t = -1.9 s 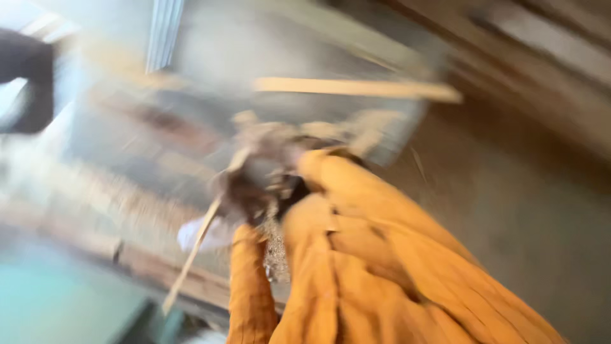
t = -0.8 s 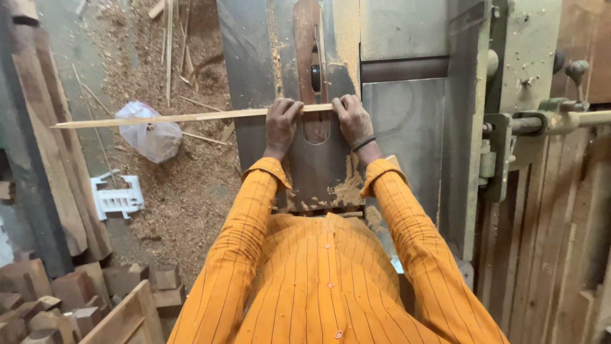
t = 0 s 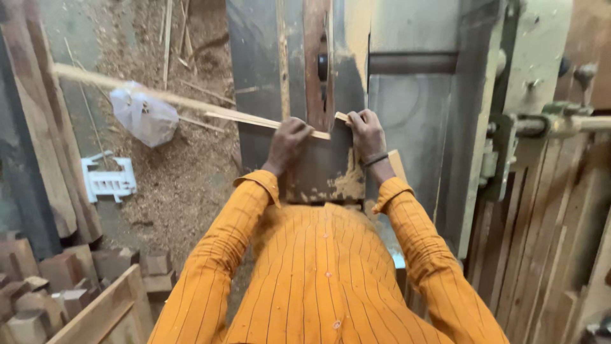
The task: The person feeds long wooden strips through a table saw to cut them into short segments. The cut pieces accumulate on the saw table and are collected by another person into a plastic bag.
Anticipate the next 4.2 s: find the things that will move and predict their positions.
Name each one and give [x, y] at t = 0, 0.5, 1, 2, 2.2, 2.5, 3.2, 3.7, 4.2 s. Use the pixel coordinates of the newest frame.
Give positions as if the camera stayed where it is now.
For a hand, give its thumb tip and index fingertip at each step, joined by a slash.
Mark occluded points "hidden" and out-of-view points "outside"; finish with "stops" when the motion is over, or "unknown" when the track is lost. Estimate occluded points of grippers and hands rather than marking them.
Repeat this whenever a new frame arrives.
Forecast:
thin wooden strips: [196, 104] [210, 114] [217, 119] [213, 101] [213, 97] [210, 114] [207, 151] [227, 122] [229, 122]
left hand: [309, 132]/[311, 127] [325, 151]/[329, 145] [307, 147]/[313, 138] [297, 102]/[302, 95] [297, 97]/[302, 92] [295, 88]/[299, 85] [298, 149]/[298, 145] [328, 132]/[327, 124] [308, 115]/[307, 110]
right hand: [348, 120]/[348, 116] [350, 154]/[343, 140] [346, 153]/[346, 140] [347, 102]/[343, 84] [347, 99]/[343, 82] [348, 96]/[346, 80] [362, 162]/[365, 145] [345, 132]/[343, 124] [346, 114]/[345, 109]

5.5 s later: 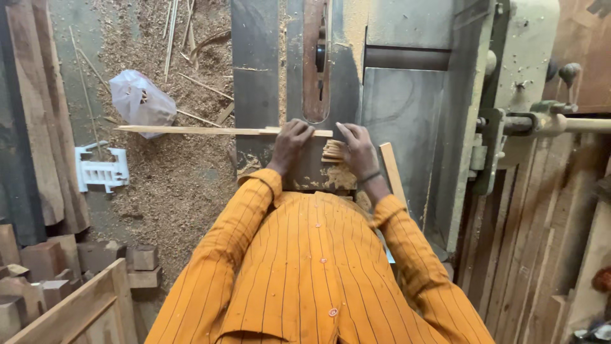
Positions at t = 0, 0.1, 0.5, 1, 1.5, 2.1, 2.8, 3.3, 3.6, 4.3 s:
thin wooden strips: [224, 131] [230, 127] [232, 129] [238, 89] [219, 74] [250, 123] [247, 92] [235, 80] [227, 133] [256, 130]
left hand: [310, 136]/[311, 129] [316, 133]/[317, 125] [298, 133]/[302, 125] [300, 94]/[301, 89] [299, 81]/[299, 78] [320, 130]/[321, 124] [305, 95]/[307, 90] [299, 74]/[302, 68] [292, 130]/[293, 124] [303, 135]/[304, 125]
right hand: [341, 143]/[340, 125] [335, 136]/[334, 125] [339, 135]/[334, 125] [344, 96]/[340, 88] [349, 92]/[345, 85] [340, 136]/[340, 123] [343, 95]/[341, 88] [347, 87]/[344, 81] [343, 139]/[342, 130] [337, 137]/[336, 131]

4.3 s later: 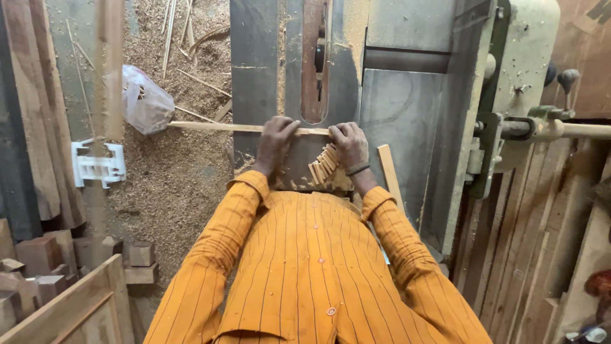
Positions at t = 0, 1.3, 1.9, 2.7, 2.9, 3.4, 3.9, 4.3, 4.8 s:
thin wooden strips: [252, 128] [245, 79] [231, 133] [274, 114] [272, 99] [258, 77] [276, 124] [283, 105] [269, 81]
left hand: [299, 134]/[300, 124] [295, 79]/[298, 70] [282, 128]/[280, 122] [291, 118]/[291, 112] [287, 103]/[287, 97] [284, 82]/[285, 75] [303, 128]/[304, 121] [297, 107]/[298, 100] [292, 82]/[294, 76]
right hand: [333, 137]/[332, 131] [338, 86]/[336, 82] [341, 140]/[340, 132] [342, 120]/[342, 116] [342, 103]/[341, 100] [345, 87]/[345, 85] [340, 142]/[340, 129] [337, 107]/[337, 104] [341, 89]/[340, 88]

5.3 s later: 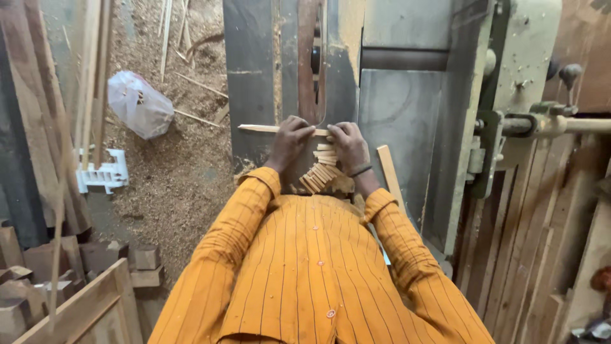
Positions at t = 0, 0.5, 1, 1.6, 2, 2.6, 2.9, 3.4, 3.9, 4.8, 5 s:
thin wooden strips: [284, 130] [290, 97] [275, 96] [304, 126] [305, 95] [296, 120] [307, 123] [313, 117] [316, 93] [323, 139] hidden
left hand: [309, 135]/[312, 128] [291, 99]/[292, 93] [288, 98]/[289, 96] [310, 130]/[312, 122] [295, 96]/[297, 90] [290, 121]/[292, 115] [301, 125]/[303, 120] [301, 118]/[302, 112] [302, 95]/[304, 87] [313, 143]/[316, 139] [320, 163]/[322, 143]
right hand: [333, 137]/[332, 128] [334, 97]/[335, 94] [339, 105]/[339, 102] [337, 128]/[337, 124] [337, 96]/[336, 94] [337, 135]/[335, 132] [337, 135]/[336, 122] [331, 118]/[332, 114] [336, 94]/[335, 88] [343, 152]/[344, 148] [341, 170]/[347, 150]

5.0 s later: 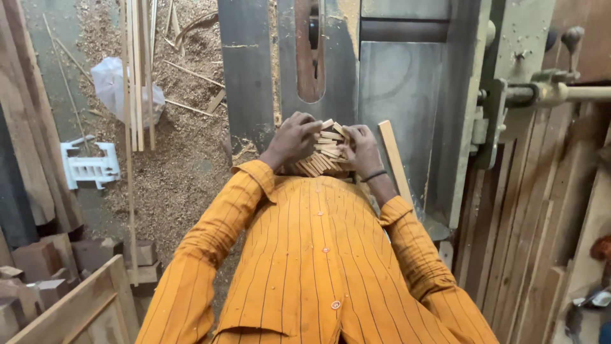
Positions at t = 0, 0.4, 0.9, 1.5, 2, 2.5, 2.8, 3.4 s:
pile of short wooden pieces: [325, 151] [327, 147] [323, 127] [320, 125] [307, 128] [260, 99] [256, 87] [272, 95]
left hand: [319, 142]/[321, 120] [314, 177]/[319, 119] [312, 147]/[315, 108] [314, 110]/[304, 91] [291, 108]/[286, 103] [255, 109]/[249, 108] [246, 97]/[243, 88] [242, 99]/[242, 89]
right hand: [341, 148]/[347, 126] [338, 165]/[350, 120] [324, 161]/[346, 105] [316, 139]/[325, 107] [305, 140]/[311, 109] [261, 108]/[266, 74] [256, 106]/[256, 67] [300, 156]/[313, 143]

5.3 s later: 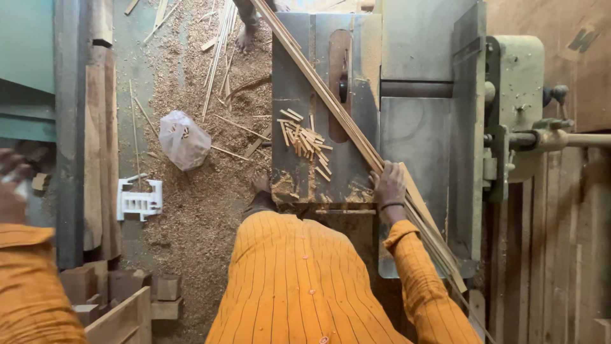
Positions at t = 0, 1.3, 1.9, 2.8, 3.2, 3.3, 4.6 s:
bundle of long wooden strips: [348, 124] [336, 63] [303, 101] [286, 158] [306, 166] [310, 160] [309, 128]
left hand: [39, 152]/[24, 151] [282, 57]/[282, 56] [248, 73]/[240, 69] [257, 153]/[247, 154] [255, 146]/[242, 151] [265, 149]/[243, 148] [243, 136]/[237, 131]
right hand: [371, 171]/[385, 162] [362, 180]/[376, 172] [352, 204]/[366, 200] [440, 226]/[447, 224] [395, 174]/[408, 170] [394, 162]/[405, 162] [353, 176]/[372, 168]

